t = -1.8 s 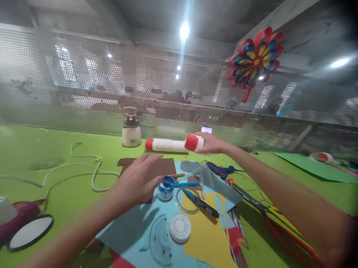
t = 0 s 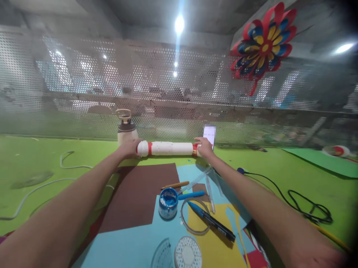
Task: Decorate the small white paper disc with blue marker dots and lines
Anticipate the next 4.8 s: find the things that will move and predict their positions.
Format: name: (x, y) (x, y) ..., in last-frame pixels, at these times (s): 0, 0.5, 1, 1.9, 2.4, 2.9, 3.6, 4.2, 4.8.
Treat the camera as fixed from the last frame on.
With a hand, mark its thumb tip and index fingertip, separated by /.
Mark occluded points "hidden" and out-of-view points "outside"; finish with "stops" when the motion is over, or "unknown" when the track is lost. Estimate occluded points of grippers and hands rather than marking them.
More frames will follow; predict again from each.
blue and black marker: (211, 221) (211, 221) (211, 221) (211, 221) (211, 221) (211, 221) (211, 221) (207, 213) (228, 197)
short stack of red and white cups: (142, 149) (149, 148) (151, 145) (152, 146) (151, 141) (149, 142) (146, 144) stops
left hand: (143, 147)/(143, 143) (148, 149)/(149, 143) (153, 147)/(153, 141) (154, 147)/(155, 141) (156, 144)/(156, 139) unknown

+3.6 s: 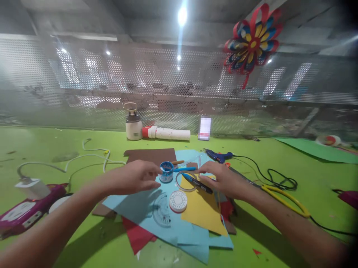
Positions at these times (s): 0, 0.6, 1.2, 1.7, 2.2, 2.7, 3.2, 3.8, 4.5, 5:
blue and black marker: (197, 183) (196, 180) (209, 165) (226, 170) (225, 177) (220, 165) (220, 167) (225, 170) (218, 174) (219, 176)
clear plastic protractor: (162, 210) (162, 210) (162, 210) (162, 210) (162, 210) (162, 210) (162, 210) (158, 214) (162, 219) (165, 212)
left hand: (159, 183)/(163, 176) (166, 180)/(167, 174) (168, 207)/(172, 186) (177, 213)/(183, 185) (179, 215)/(184, 189) (180, 218)/(185, 188) (161, 212)/(167, 183) (164, 225)/(165, 191) (165, 233)/(170, 188) (167, 235)/(172, 188)
right hand: (200, 178)/(195, 178) (198, 188)/(193, 175) (218, 171)/(212, 166) (229, 169)/(223, 165) (224, 170)/(226, 174) (219, 160)/(219, 164) (219, 162)/(220, 166) (221, 165)/(221, 169) (215, 168)/(214, 172) (216, 171)/(215, 174)

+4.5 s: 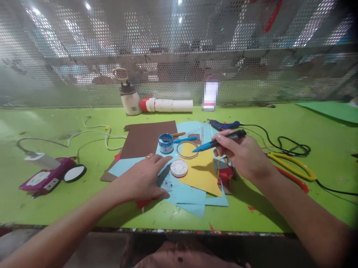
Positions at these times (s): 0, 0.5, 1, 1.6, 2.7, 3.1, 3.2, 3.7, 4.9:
blue and black marker: (219, 141) (220, 143) (215, 145) (216, 147) (204, 156) (203, 158) (204, 157) (197, 155) (198, 158)
clear plastic protractor: (167, 182) (168, 177) (172, 175) (174, 177) (182, 170) (182, 170) (181, 170) (182, 168) (178, 171)
left hand: (166, 193)/(170, 158) (168, 194)/(172, 158) (173, 188)/(180, 156) (172, 190)/(176, 156) (179, 164)/(181, 152) (182, 168)/(180, 157) (187, 173)/(179, 158) (189, 173)/(183, 158) (182, 181)/(182, 151)
right hand: (216, 135)/(215, 140) (217, 138)/(216, 141) (213, 141)/(212, 145) (213, 142)/(211, 145) (197, 158)/(193, 158) (197, 162)/(191, 160) (197, 162)/(192, 157) (195, 171)/(187, 157) (193, 170)/(187, 159)

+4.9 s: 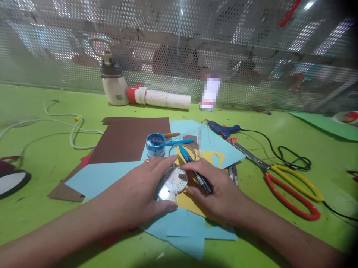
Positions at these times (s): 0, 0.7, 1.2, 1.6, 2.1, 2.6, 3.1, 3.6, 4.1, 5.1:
blue and black marker: (195, 170) (193, 169) (196, 170) (197, 169) (220, 159) (226, 164) (225, 164) (210, 171) (194, 175) (212, 169)
left hand: (172, 201)/(175, 158) (170, 210)/(176, 159) (172, 203)/(178, 158) (172, 203)/(180, 158) (172, 203)/(178, 157) (170, 203)/(177, 157) (172, 203)/(179, 156) (171, 200)/(178, 154) (171, 204)/(176, 155) (172, 204)/(183, 160)
right hand: (189, 186)/(181, 170) (185, 188)/(180, 171) (189, 188)/(181, 172) (190, 187)/(182, 172) (212, 161)/(204, 154) (208, 163)/(210, 166) (206, 162)/(208, 166) (198, 177)/(189, 168) (181, 194)/(180, 175) (196, 169)/(191, 161)

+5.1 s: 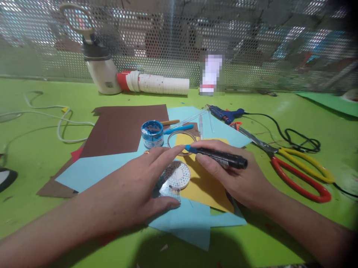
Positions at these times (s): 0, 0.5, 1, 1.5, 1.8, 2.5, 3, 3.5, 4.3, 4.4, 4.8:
blue and black marker: (216, 156) (218, 157) (225, 157) (223, 158) (217, 141) (211, 130) (213, 131) stops
translucent white pen: (200, 127) (200, 127) (200, 127) (200, 127) (200, 127) (200, 127) (195, 137) hidden (237, 141) hidden (238, 150)
left hand: (174, 195)/(183, 148) (175, 196)/(182, 149) (175, 195)/(181, 147) (174, 197)/(179, 148) (175, 196)/(180, 149) (176, 197)/(181, 148) (176, 197)/(182, 148) (176, 198)/(181, 149) (175, 196)/(180, 151) (175, 197)/(178, 153) (173, 196)/(176, 163)
right hand: (199, 156)/(192, 148) (199, 159)/(192, 150) (203, 156)/(202, 162) (202, 157)/(201, 158) (210, 145)/(201, 134) (206, 135)/(209, 121) (198, 134)/(197, 134) (246, 102)/(247, 99) (205, 148)/(199, 147) (209, 144)/(206, 152) (200, 155)/(200, 163)

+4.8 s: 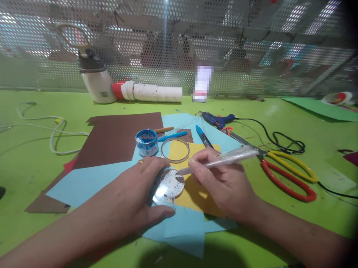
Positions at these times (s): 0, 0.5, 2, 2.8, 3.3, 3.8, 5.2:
translucent white pen: (218, 161) (215, 164) (221, 166) (213, 169) (213, 169) (214, 169) (209, 172)
left hand: (168, 205)/(171, 170) (170, 206)/(171, 171) (170, 206)/(168, 174) (169, 204)/(170, 175) stops
right hand: (192, 162)/(193, 170) (189, 165)/(189, 170) (200, 162)/(192, 172) (189, 168)/(189, 176) (191, 169)/(189, 175) (191, 168)/(190, 176) (184, 171)/(184, 179)

